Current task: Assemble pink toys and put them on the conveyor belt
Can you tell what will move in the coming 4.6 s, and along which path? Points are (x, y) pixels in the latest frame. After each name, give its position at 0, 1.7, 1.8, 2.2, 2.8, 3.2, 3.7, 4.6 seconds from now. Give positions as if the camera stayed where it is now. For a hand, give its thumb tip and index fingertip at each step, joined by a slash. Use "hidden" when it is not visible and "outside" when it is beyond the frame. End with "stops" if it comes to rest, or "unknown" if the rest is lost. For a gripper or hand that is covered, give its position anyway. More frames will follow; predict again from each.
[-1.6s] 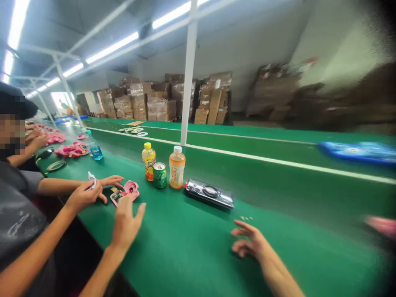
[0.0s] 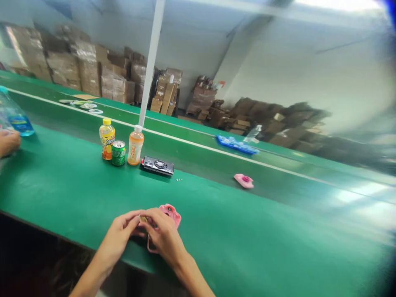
pink toy camera: (162, 224) (157, 232) (157, 231) (155, 226) (155, 231) (156, 232) (155, 234) (146, 229)
left hand: (145, 216)/(148, 212) (151, 223)/(143, 221) (155, 229)/(148, 222) (155, 226)/(149, 214) (142, 232)/(146, 233) (143, 236)/(147, 235) (137, 253)/(150, 240) (134, 234)/(136, 214)

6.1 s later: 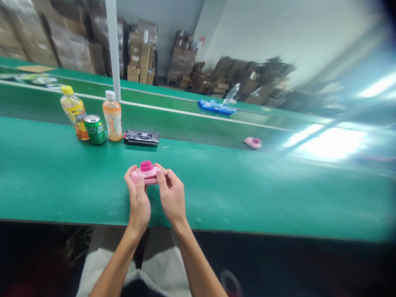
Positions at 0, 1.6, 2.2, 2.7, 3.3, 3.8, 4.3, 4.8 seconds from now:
pink toy camera: (146, 173) (207, 122) stops
pink toy camera: hidden hidden hidden hidden hidden outside outside (70, 164)
left hand: (139, 172)/(137, 166) (165, 154)/(160, 166) (161, 143)/(158, 152) (159, 141)/(156, 150) (160, 143)/(157, 151) (160, 141)/(156, 151) (160, 143)/(158, 153) (81, 170)/(68, 163)
right hand: (158, 169)/(152, 176) (162, 165)/(156, 164) (166, 161)/(160, 148) unknown

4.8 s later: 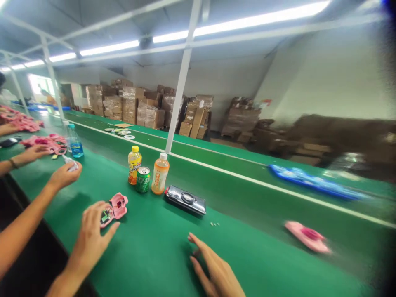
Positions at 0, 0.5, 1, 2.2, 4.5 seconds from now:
pink toy camera: (113, 210) (131, 251) outside outside outside
left hand: (118, 218)/(112, 205) (140, 270)/(135, 233) (162, 277)/(173, 264) (164, 274)/(167, 266) outside
right hand: (194, 258)/(187, 234) (145, 223)/(143, 229) (196, 288)/(190, 292) (174, 278)/(169, 273) unknown

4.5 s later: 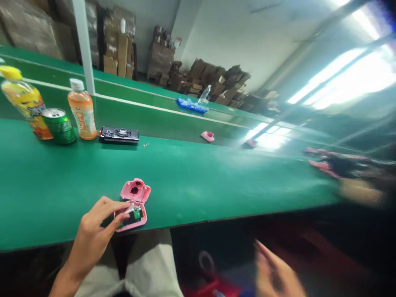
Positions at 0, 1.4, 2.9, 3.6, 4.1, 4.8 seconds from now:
pink toy camera: (133, 205) (135, 204) (117, 196) (112, 185) (122, 189) (115, 183)
left hand: (126, 211)/(128, 207) (125, 220)/(130, 207) (97, 200)/(100, 181) (84, 184)/(97, 170) (105, 180)/(114, 172) (98, 178)/(111, 166)
right hand: (252, 248)/(246, 234) (134, 221)/(131, 212) (115, 194)/(105, 192) (117, 177)/(109, 173) (127, 172)/(122, 169) (112, 165)/(110, 164)

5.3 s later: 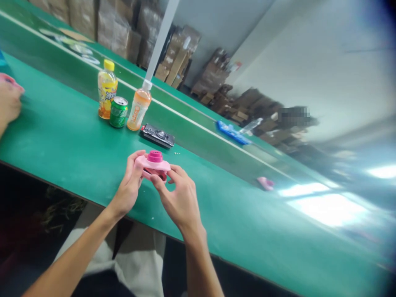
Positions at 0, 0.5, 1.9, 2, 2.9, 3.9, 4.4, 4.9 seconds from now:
pink toy camera: (153, 166) (151, 170) (149, 176) (150, 178) (218, 146) (224, 155) stops
pink toy camera: hidden hidden hidden hidden hidden (98, 150) (149, 197) (147, 199)
left hand: (139, 160)/(144, 153) (140, 161)/(144, 155) (137, 167)/(139, 166) (138, 167)/(140, 168) unknown
right hand: (151, 173)/(154, 173) (165, 172)/(152, 171) (153, 184)/(151, 186) (149, 188)/(149, 190) (202, 152)/(203, 150) (153, 170)/(151, 170) (190, 187)/(184, 186) (155, 177)/(150, 173)

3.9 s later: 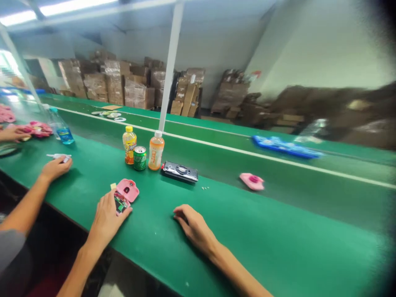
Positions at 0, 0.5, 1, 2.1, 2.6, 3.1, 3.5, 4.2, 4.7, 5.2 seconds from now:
pink toy camera: (124, 196) (176, 252) (172, 255) (160, 250) (166, 249) (177, 254) (177, 252) (177, 253) (176, 256) (175, 258)
left hand: (127, 204)/(118, 189) (155, 223)/(158, 210) (167, 231)/(167, 216) (156, 216)/(160, 216) (156, 219)/(158, 216) (180, 260)/(177, 245) (177, 256)/(181, 250) (160, 254)/(170, 251) (160, 257)/(168, 253) (163, 276)/(170, 260)
right hand: (177, 215)/(174, 214) (225, 239)/(218, 237) (175, 226)/(169, 222) (159, 230)/(156, 233) unknown

